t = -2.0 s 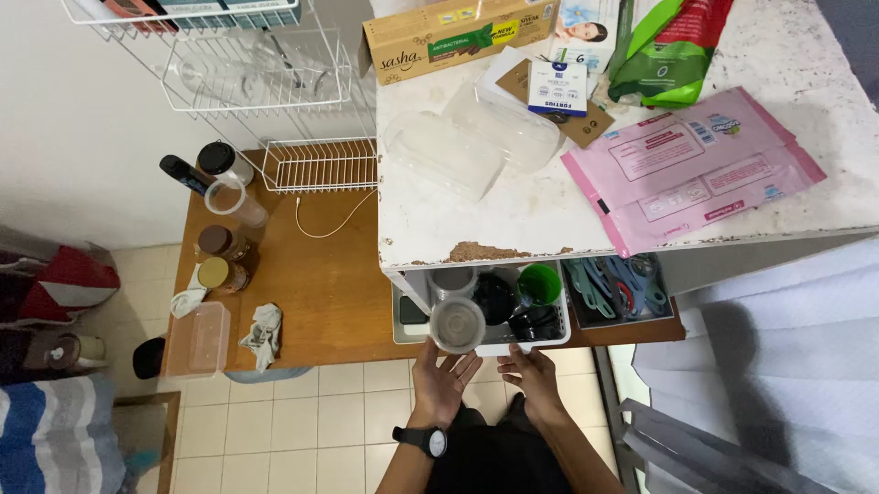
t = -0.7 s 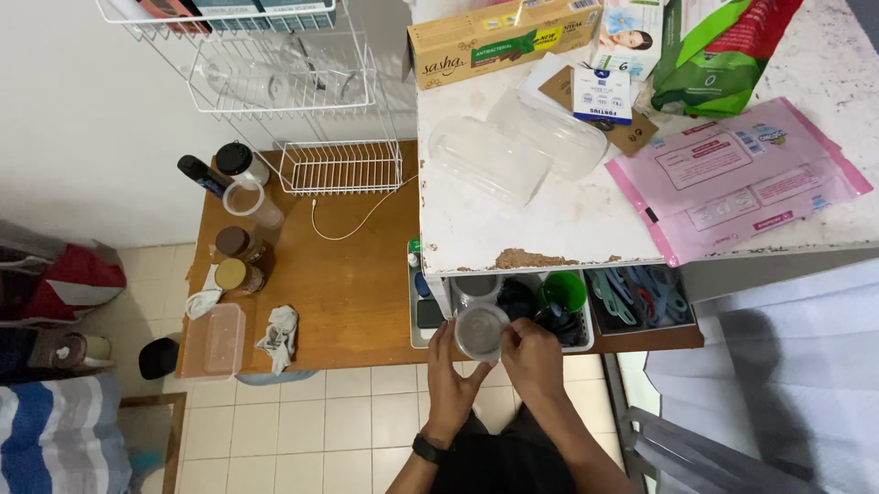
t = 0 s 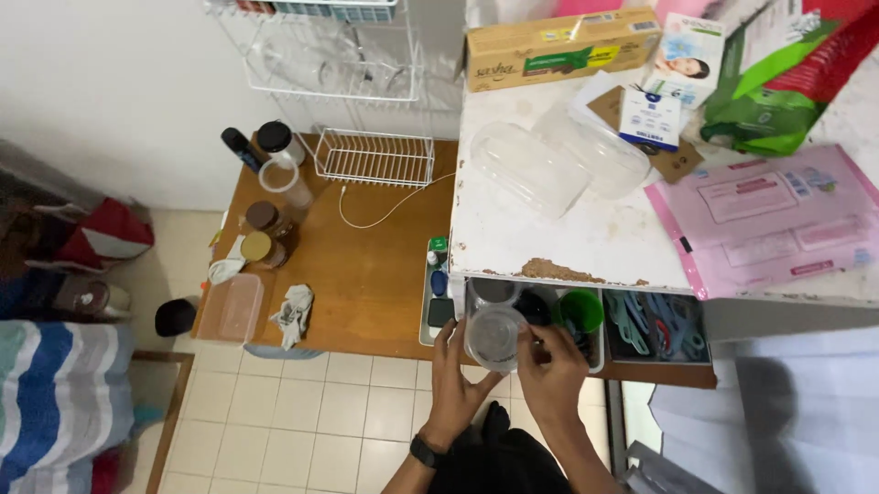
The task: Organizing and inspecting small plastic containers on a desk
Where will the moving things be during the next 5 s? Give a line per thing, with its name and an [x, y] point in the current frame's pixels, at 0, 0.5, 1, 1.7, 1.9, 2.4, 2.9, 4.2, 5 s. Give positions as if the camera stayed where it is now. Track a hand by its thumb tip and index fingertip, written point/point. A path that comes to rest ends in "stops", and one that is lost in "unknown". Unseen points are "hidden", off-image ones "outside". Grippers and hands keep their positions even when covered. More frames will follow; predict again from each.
clear plastic cup: [496, 338] [459, 375] [349, 291] [390, 218] [392, 214] [379, 199] stops
clear plastic cup: hidden [492, 330] [492, 330] hidden hidden hidden hidden [489, 336] [497, 359]
left hand: [504, 370]/[464, 319] [465, 390]/[430, 347] [339, 310]/[331, 281] [379, 235]/[378, 210] [385, 234]/[383, 212] [375, 221]/[371, 197] [359, 253]/[365, 238] [494, 365]/[465, 322] [450, 374]/[444, 331]
right hand: [523, 331]/[525, 328] [484, 384]/[491, 351] [342, 319]/[367, 273] [375, 227]/[403, 213] [376, 220]/[403, 208] [363, 207]/[387, 194] [361, 245]/[379, 238] [516, 345]/[518, 351] [528, 368]/[529, 369]

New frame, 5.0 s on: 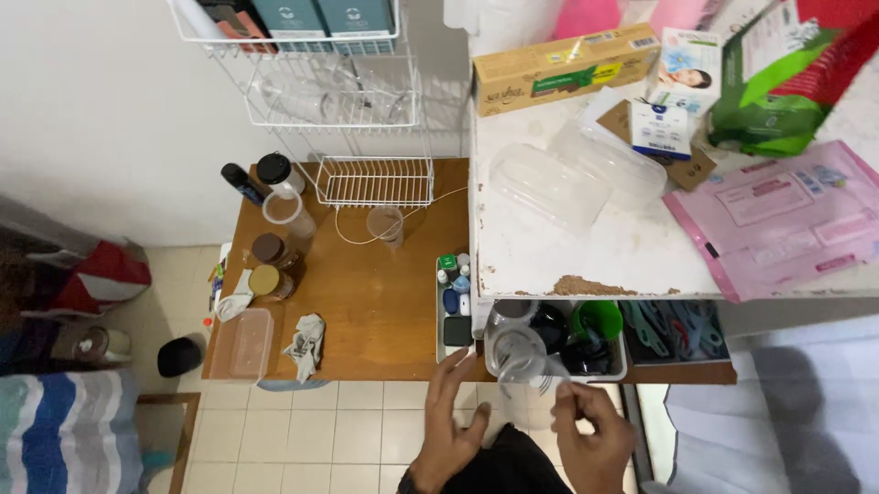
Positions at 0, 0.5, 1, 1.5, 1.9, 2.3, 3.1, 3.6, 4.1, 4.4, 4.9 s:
clear plastic cup: [529, 380] [408, 355] [360, 240] [377, 225] stops
clear plastic cup: [512, 349] [512, 349] hidden hidden hidden hidden [511, 347] [511, 350] [516, 352] [531, 370] [423, 376]
left hand: [484, 401]/[475, 357] [375, 375]/[383, 344] [325, 240]/[341, 231] [352, 226]/[358, 223] [356, 221]/[358, 213] [346, 245]/[353, 241] [498, 384]/[484, 344] [514, 379]/[488, 335] [511, 379]/[490, 332] [485, 381]/[476, 339] [380, 373]/[390, 370]
right hand: [564, 388]/[564, 388] [434, 359]/[434, 350] [375, 245]/[378, 243] [384, 226]/[389, 225] [384, 226]/[396, 221] [374, 251]/[383, 245] [536, 364]/[549, 360] [537, 360]/[536, 363] [543, 357]/[543, 356] [562, 373]/[562, 372] [447, 370]/[448, 370]

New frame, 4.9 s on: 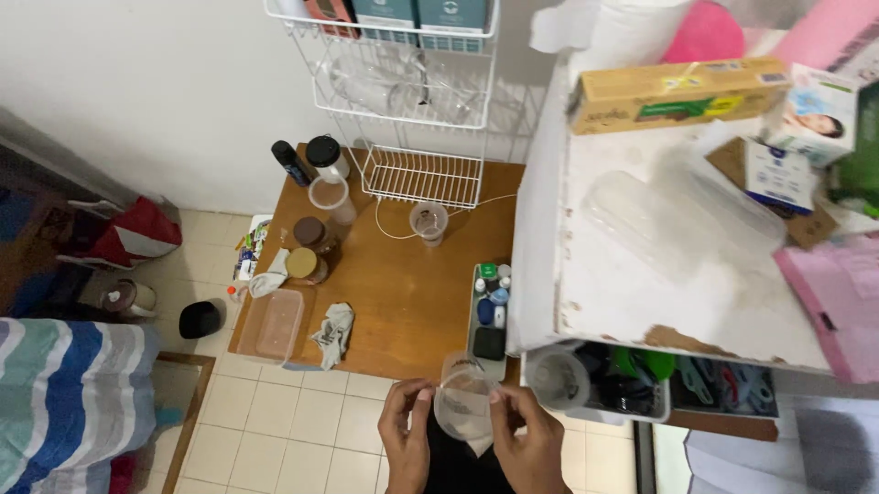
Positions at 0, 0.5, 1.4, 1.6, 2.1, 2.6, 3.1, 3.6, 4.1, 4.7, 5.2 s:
clear plastic cup: [467, 399] [418, 267] [428, 220] stops
clear plastic cup: [559, 380] [559, 380] [559, 380] [559, 380] [559, 380] [559, 380] [554, 378] [553, 379] [556, 381] [585, 403] [475, 423]
left hand: [423, 389]/[432, 386] [381, 263]/[395, 251] [398, 209]/[404, 201] [405, 218]/[407, 206] [396, 249]/[403, 241] [473, 372]/[476, 378] [551, 410]/[529, 361] [550, 404]/[532, 357] [558, 408]/[539, 363] [558, 411]/[533, 358] [430, 390]/[438, 386]
right hand: [496, 398]/[497, 398] [432, 273]/[435, 266] [434, 224]/[447, 218] [432, 230]/[447, 219] [424, 256]/[432, 248] [518, 394]/[515, 394] [572, 386]/[580, 392] [579, 380]/[588, 377] [583, 381]/[589, 363] [619, 401]/[619, 400] [505, 418]/[502, 403]

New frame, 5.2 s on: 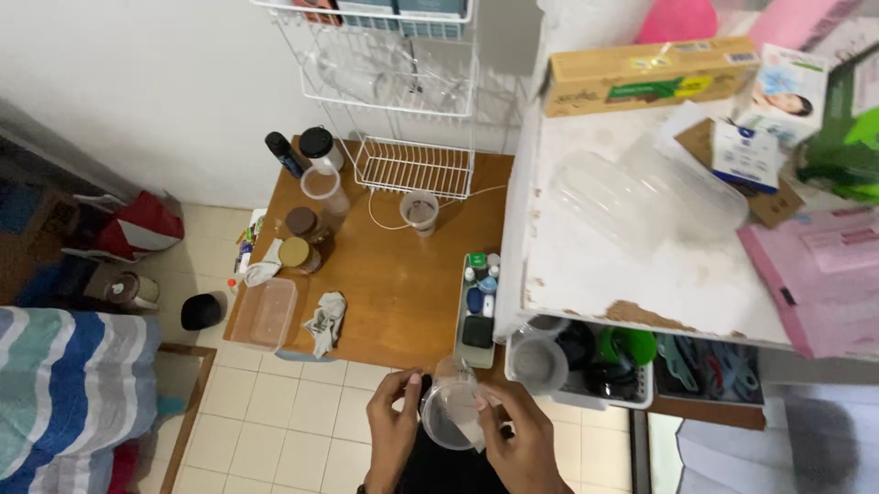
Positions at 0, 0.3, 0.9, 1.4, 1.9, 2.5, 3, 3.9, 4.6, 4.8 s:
clear plastic cup: [455, 408] [418, 340] [393, 219] [413, 207] stops
clear plastic cup: [538, 365] [538, 365] hidden hidden hidden hidden [533, 359] [537, 364] [462, 379] [425, 317]
left hand: [414, 377]/[422, 373] [373, 336]/[392, 337] [359, 213]/[376, 209] [386, 199]/[398, 197] [394, 211]/[393, 203] [410, 304]/[418, 304] [515, 364]/[508, 356] [517, 365]/[515, 355] [425, 378]/[436, 372] [396, 332]/[406, 319]
right hand: [484, 403]/[481, 388] [441, 348]/[439, 331] [405, 225]/[411, 212] [423, 216]/[432, 201] [421, 218]/[434, 201] [423, 326]/[421, 316] [565, 375]/[577, 370] [560, 378]/[559, 372] [489, 394]/[493, 386] [452, 341]/[456, 316]

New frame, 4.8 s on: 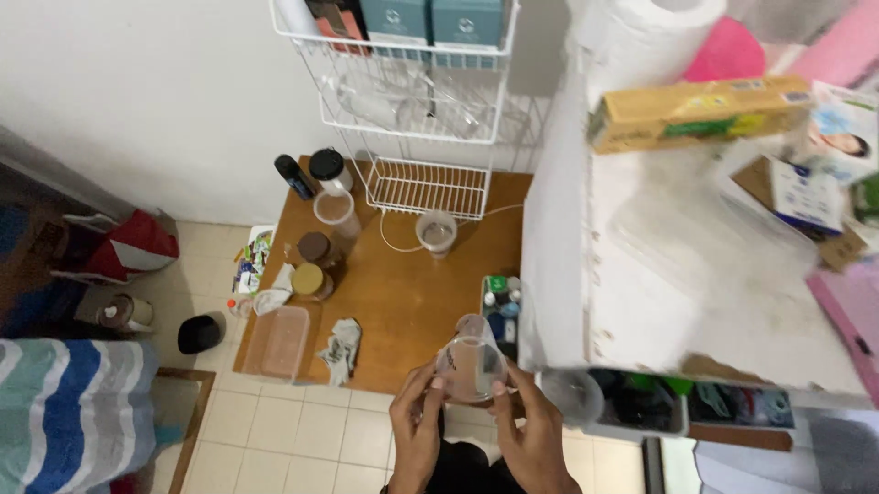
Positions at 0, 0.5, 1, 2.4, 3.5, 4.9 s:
clear plastic cup: [471, 364] [429, 250] [435, 232] stops
clear plastic cup: [573, 397] [573, 397] [573, 397] [573, 397] [575, 399] [407, 234]
left hand: [438, 380]/[446, 363] [400, 252]/[409, 242] [409, 229]/[417, 223] [523, 395]/[528, 395] [548, 404]/[543, 398] [389, 255]/[397, 251]
right hand: [498, 388]/[499, 359] [441, 259]/[445, 247] [445, 238]/[454, 235] [576, 418]/[571, 413] [593, 411]/[593, 399] [435, 254]/[438, 246]

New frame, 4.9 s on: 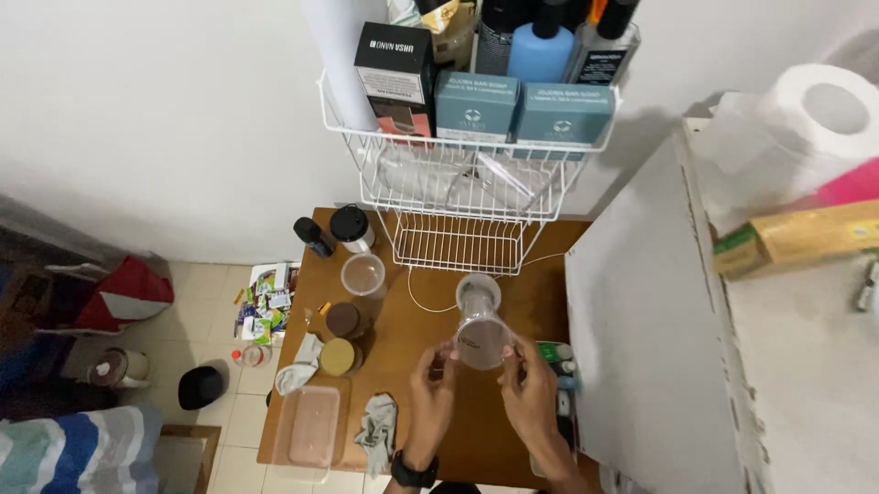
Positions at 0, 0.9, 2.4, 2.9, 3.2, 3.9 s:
clear plastic cup: [482, 339] [475, 286] [514, 320] stops
clear plastic cup: hidden hidden outside outside [652, 492] outside
left hand: [454, 353]/[459, 344] [460, 318]/[454, 291] outside outside outside/[631, 489] outside
right hand: [507, 352]/[505, 336] [495, 317]/[503, 294] outside outside outside outside

